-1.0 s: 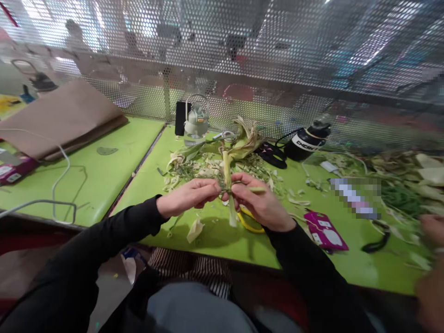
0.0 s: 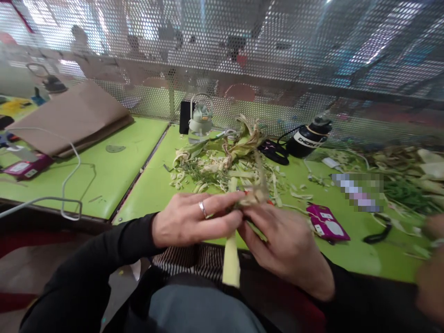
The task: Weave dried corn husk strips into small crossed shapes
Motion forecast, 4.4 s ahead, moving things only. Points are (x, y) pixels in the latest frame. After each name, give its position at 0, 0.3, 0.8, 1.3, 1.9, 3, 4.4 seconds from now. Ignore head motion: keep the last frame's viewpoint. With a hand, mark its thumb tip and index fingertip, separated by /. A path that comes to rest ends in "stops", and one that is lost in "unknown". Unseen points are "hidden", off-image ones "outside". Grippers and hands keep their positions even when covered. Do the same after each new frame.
crossed corn husk piece: (237, 211) (233, 218) (221, 235) (226, 184) (223, 182) (231, 176) (228, 177)
left hand: (222, 218)/(237, 216) (218, 217)/(237, 216) (224, 242)/(224, 237) (218, 182)/(221, 184) (232, 187)/(224, 187) (230, 181)/(230, 182) (222, 179)/(227, 179)
right hand: (240, 218)/(234, 216) (240, 220)/(234, 226) (233, 234)/(248, 259) (234, 174)/(235, 183) (229, 184)/(228, 176) (235, 186)/(237, 177) (231, 169)/(228, 172)

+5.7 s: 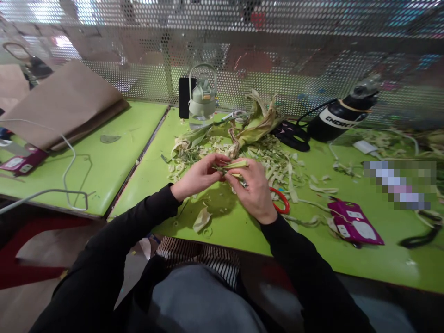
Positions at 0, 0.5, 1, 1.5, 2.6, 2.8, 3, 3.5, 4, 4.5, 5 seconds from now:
crossed corn husk piece: (226, 167) (232, 160) (223, 158) (228, 169) (222, 174) (223, 174) (222, 174) (221, 170) (226, 174) (222, 177) (225, 175)
left hand: (223, 175)/(229, 162) (220, 164)/(218, 155) (221, 162)/(222, 159) (225, 172)/(229, 169) (223, 182)/(225, 183) (228, 185)/(225, 182) (227, 182)/(225, 179) (223, 172)/(225, 173) (230, 181)/(228, 181) (224, 179)/(223, 180) (229, 183)/(224, 182)
right hand: (226, 174)/(226, 174) (245, 160)/(246, 161) (229, 176)/(226, 174) (233, 171)/(236, 172) (226, 175)/(228, 176) (228, 173)/(230, 177) (227, 173)/(229, 172) (230, 177)/(223, 171) (232, 174)/(233, 175) (232, 186)/(226, 184) (227, 176)/(235, 182)

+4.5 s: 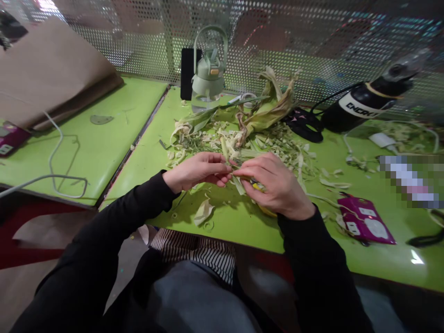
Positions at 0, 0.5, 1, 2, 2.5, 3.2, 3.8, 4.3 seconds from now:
crossed corn husk piece: (229, 166) (233, 165) (231, 164) (238, 163) (230, 165) (236, 167) (233, 167) (233, 171)
left hand: (231, 169)/(230, 170) (236, 174)/(230, 172) (231, 173)/(230, 174) (239, 169)/(232, 179) (234, 167)/(232, 179) (237, 165)/(235, 178) (234, 162)/(235, 174) (232, 173)/(241, 172)
right hand: (240, 178)/(233, 175) (235, 166)/(242, 173) (240, 171)/(231, 169) (237, 164)/(234, 160) (235, 172)/(226, 160) (237, 169)/(235, 160) (239, 171)/(231, 166) (240, 173)/(234, 172)

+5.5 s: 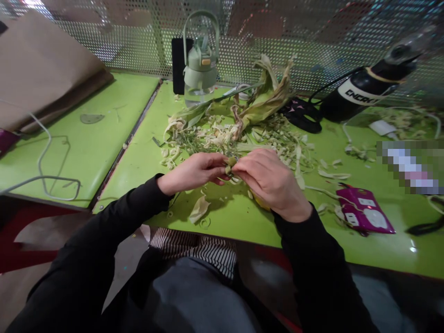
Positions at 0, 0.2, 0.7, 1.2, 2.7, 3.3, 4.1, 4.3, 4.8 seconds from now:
crossed corn husk piece: (230, 166) (230, 167) (231, 163) (230, 164) (233, 165) (230, 165) (232, 163) (234, 166) (230, 156)
left hand: (230, 170)/(231, 173) (230, 169)/(233, 173) (230, 167)/(232, 169) (231, 171)/(234, 171) (239, 173)/(234, 174) (233, 173)/(232, 176) (227, 164)/(238, 158) (228, 174)/(240, 166) (227, 162)/(232, 152)
right hand: (236, 169)/(232, 173) (238, 169)/(233, 172) (236, 163)/(238, 162) (238, 165)/(230, 167) (235, 166)/(241, 160) (235, 167)/(236, 170) (237, 162)/(240, 168) (244, 158)/(251, 173) (234, 161)/(239, 169)

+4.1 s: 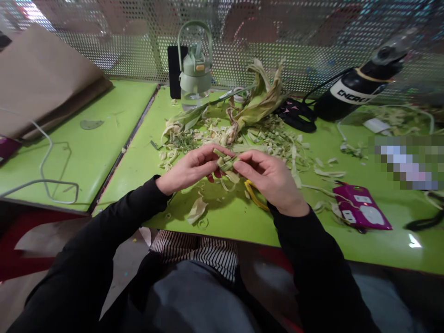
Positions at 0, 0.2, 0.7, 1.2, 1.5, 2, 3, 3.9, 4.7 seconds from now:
crossed corn husk piece: (226, 164) (228, 166) (224, 157) (220, 159) (224, 171) (224, 182) (223, 161) (227, 164) (227, 166)
left hand: (222, 164)/(232, 158) (222, 174)/(234, 166) (222, 163)/(226, 153) (224, 165)/(218, 156) (235, 187)/(233, 177) (235, 182)/(231, 185) (223, 167)/(233, 157) (229, 178)/(236, 140) (227, 173)/(234, 164)
right hand: (231, 162)/(235, 168) (237, 158)/(245, 173) (227, 161)/(234, 169) (228, 170)/(229, 178) (224, 168)/(224, 164) (227, 172)/(229, 172) (219, 170)/(230, 170) (224, 168)/(228, 163) (232, 158)/(233, 158)

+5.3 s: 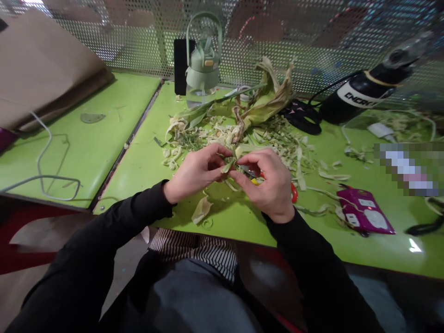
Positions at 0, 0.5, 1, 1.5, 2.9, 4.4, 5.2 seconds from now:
crossed corn husk piece: (230, 165) (231, 168) (225, 153) (232, 164) (234, 173) (229, 186) (237, 192)
left hand: (234, 170)/(229, 159) (226, 167)/(229, 160) (229, 159)/(229, 149) (239, 164)/(235, 180) (233, 175)/(237, 172) (229, 192)/(230, 187) (230, 197)/(235, 187)
right hand: (233, 169)/(240, 166) (238, 170)/(234, 172) (273, 165)/(273, 167) (272, 170)/(273, 171) (237, 171)/(237, 170) (237, 179)/(238, 184) (241, 191)/(251, 190)

